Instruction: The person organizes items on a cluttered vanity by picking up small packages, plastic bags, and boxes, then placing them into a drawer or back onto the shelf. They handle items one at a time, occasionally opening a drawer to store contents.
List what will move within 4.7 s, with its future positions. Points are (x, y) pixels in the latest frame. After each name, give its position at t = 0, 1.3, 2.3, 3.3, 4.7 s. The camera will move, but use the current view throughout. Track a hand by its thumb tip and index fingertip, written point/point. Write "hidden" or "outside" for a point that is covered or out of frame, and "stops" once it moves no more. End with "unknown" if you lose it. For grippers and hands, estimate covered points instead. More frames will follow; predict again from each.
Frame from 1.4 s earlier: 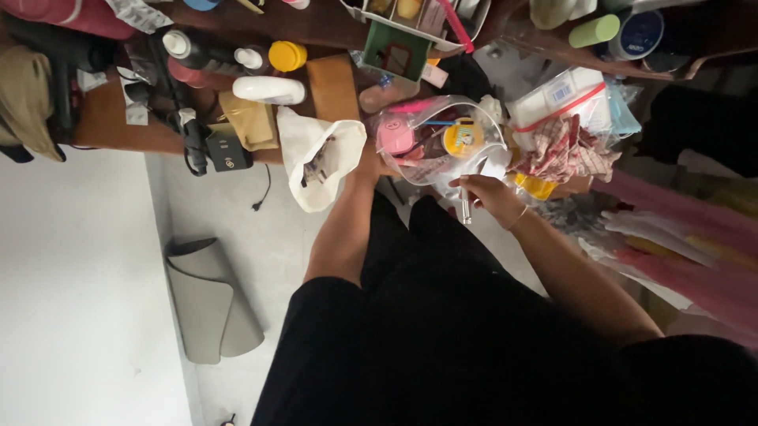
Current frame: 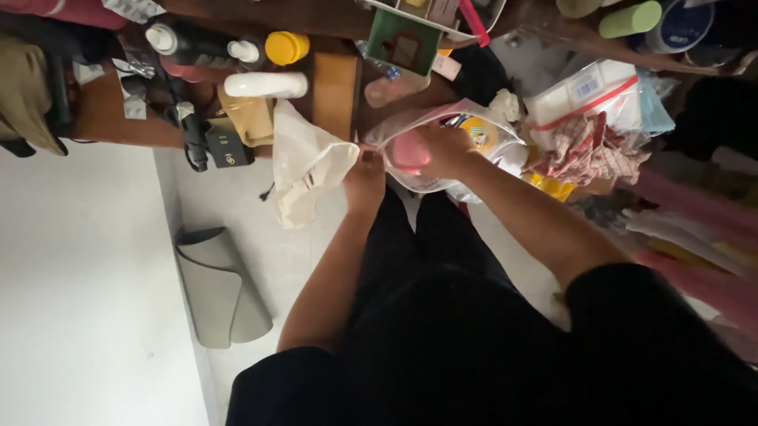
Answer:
pink square container: (409, 151) (403, 175) (401, 95) (385, 95) (385, 95)
left hand: (376, 151)/(375, 158) (416, 176)/(399, 160) (386, 94)/(375, 71) (477, 256)/(477, 241) (482, 215)/(485, 207)
right hand: (417, 176)/(416, 140) (426, 171)/(424, 144) (425, 150)/(429, 148) (535, 235)/(525, 233) (514, 247)/(506, 246)

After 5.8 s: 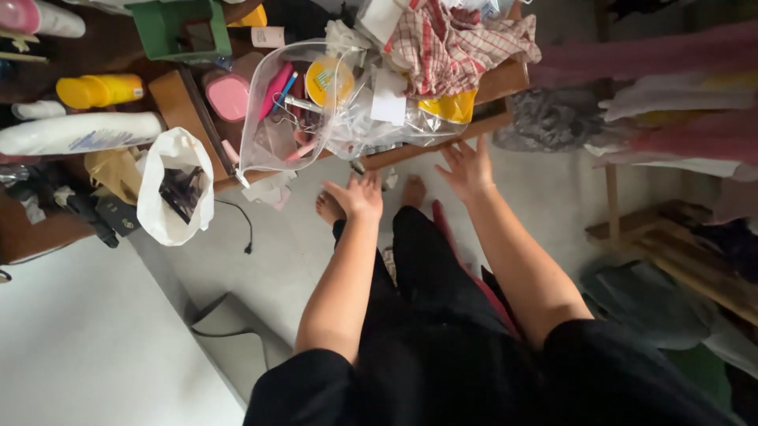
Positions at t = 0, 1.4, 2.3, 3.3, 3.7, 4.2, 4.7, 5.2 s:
eyeshadow palette: hidden hidden hidden (106, 207) (84, 213) (106, 163) (76, 142) (9, 149)
clear palette lid: hidden hidden hidden hidden hidden (256, 95) (104, 144) (61, 155)
left hand: (319, 179)/(351, 177) (155, 186)/(162, 150) (53, 50)/(88, 23) (23, 209)/(81, 160) (9, 205)/(76, 162) (34, 145)/(96, 115) outside/(60, 74) outside
right hand: (486, 130)/(457, 138) (358, 54)/outside outside (244, 136)/(241, 134) (233, 126)/(237, 125) (262, 87)/(248, 70) (125, 163)/(115, 108) (87, 188)/(36, 118)

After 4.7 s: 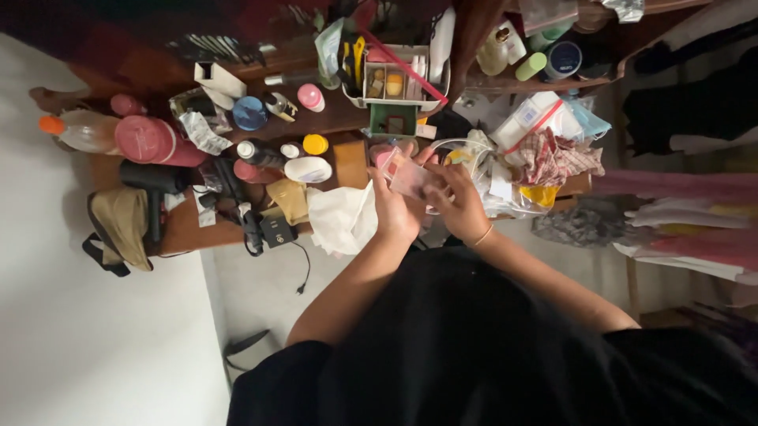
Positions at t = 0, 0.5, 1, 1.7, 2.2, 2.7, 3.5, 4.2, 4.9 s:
eyeshadow palette: (403, 176) (391, 174) (387, 178) (382, 188) (389, 193) (395, 201) (387, 202) (392, 199) (404, 194)
clear palette lid: (415, 180) (412, 181) (390, 178) (380, 185) (390, 191) (398, 196) (388, 200) (396, 196) (410, 174)
left hand: (366, 165)/(410, 142) (343, 158)/(391, 134) (357, 160)/(381, 137) (385, 173)/(385, 152) (385, 179)/(383, 153) (396, 191)/(394, 161) (376, 181)/(382, 176) (344, 178)/(385, 156) (364, 171)/(395, 155)
right hand: (425, 192)/(429, 163) (410, 201)/(417, 162) (389, 201)/(396, 158) (391, 212)/(396, 168) (403, 206)/(413, 168) (417, 202)/(423, 188) (395, 225)/(409, 177) (409, 229)/(415, 193) (425, 199)/(426, 172)

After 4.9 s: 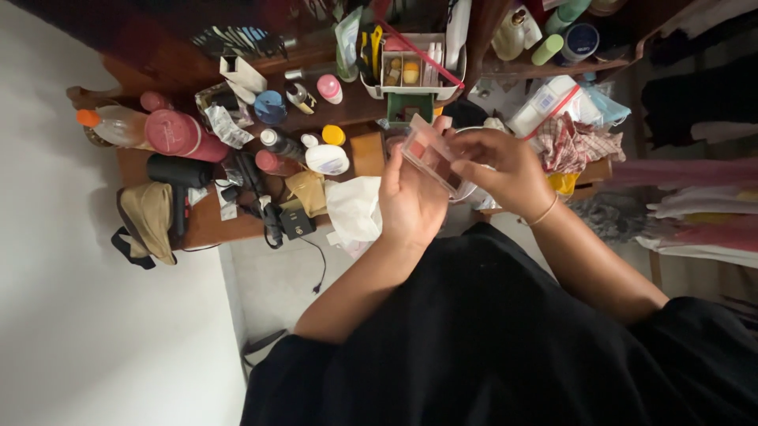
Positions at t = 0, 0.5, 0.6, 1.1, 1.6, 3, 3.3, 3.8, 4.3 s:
eyeshadow palette: (429, 162) (416, 168) (415, 177) (426, 210) (431, 207) (418, 144) (419, 157) (441, 168) (439, 165)
clear palette lid: (435, 142) (463, 133) (461, 138) (424, 214) (431, 205) (408, 132) (415, 154) (441, 168) (439, 165)
left hand: (390, 140)/(420, 123) (393, 134)/(426, 131) (398, 138)/(425, 142) (419, 139)/(463, 176) (425, 137)/(468, 172) (408, 119)/(414, 98) (404, 140)/(404, 128) (362, 167)/(361, 157) (371, 165)/(372, 155)
right hand: (451, 166)/(450, 140) (491, 144)/(465, 138) (483, 168)/(469, 138) (447, 212)/(421, 191) (456, 206)/(437, 184) (434, 153)/(450, 174) (443, 156)/(438, 154) (458, 160)/(455, 159) (540, 119)/(550, 105)

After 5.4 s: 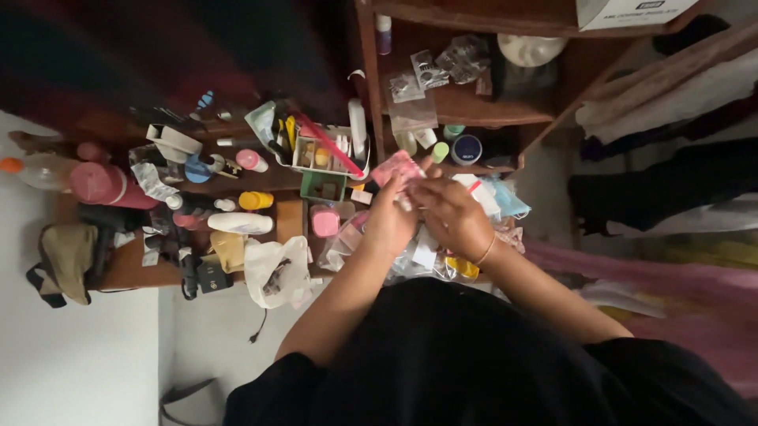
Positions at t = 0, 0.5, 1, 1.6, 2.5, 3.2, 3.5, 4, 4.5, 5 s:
pink and silver pill packets: (398, 174) (369, 201) (360, 218) (387, 256) (388, 325) (394, 337) stops
small piece of jewelry: hidden hidden hidden (482, 222) hidden hidden hidden hidden (467, 295) hidden
left hand: (396, 172)/(418, 160) (369, 195)/(374, 179) (366, 226)/(374, 198) (389, 252)/(401, 241) (396, 314)/(403, 310) (403, 326)/(410, 319) stops
right hand: (424, 207)/(409, 190) (444, 58)/(445, 58) unknown

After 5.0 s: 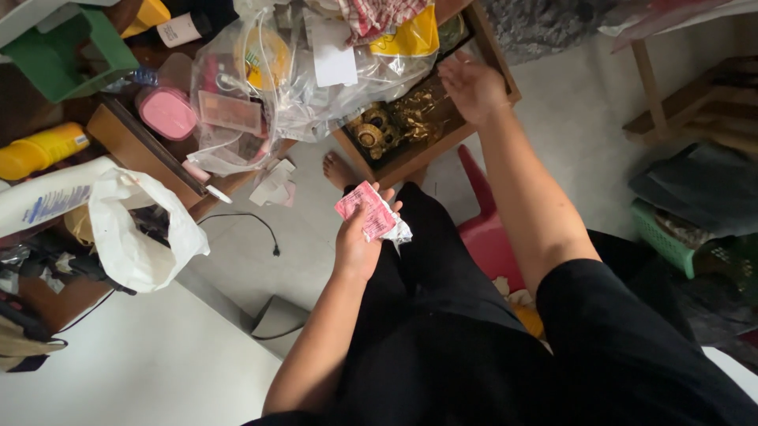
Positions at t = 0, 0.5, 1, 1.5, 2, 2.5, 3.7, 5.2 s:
wooden drawer: (422, 106) (422, 106) (425, 104) (411, 91) hidden hidden hidden hidden
pink and silver pill packets: (370, 212) (372, 211) (369, 216) (342, 218) (221, 240) (97, 255) (128, 75) (64, 81)
red checkered cloth: (377, 15) (377, 15) (377, 15) (377, 15) outside outside outside outside
left hand: (362, 202)/(376, 186) (365, 199)/(378, 185) (363, 204)/(375, 182) (327, 206)/(344, 181) (194, 230)/(232, 196) (68, 241)/(99, 196) (118, 66)/(101, 27) (19, 60)/outside
right hand: (462, 65)/(457, 54) (490, 57)/(493, 45) (503, 101)/(463, 120) (461, 30)/(417, 52) (344, 22)/outside outside unknown

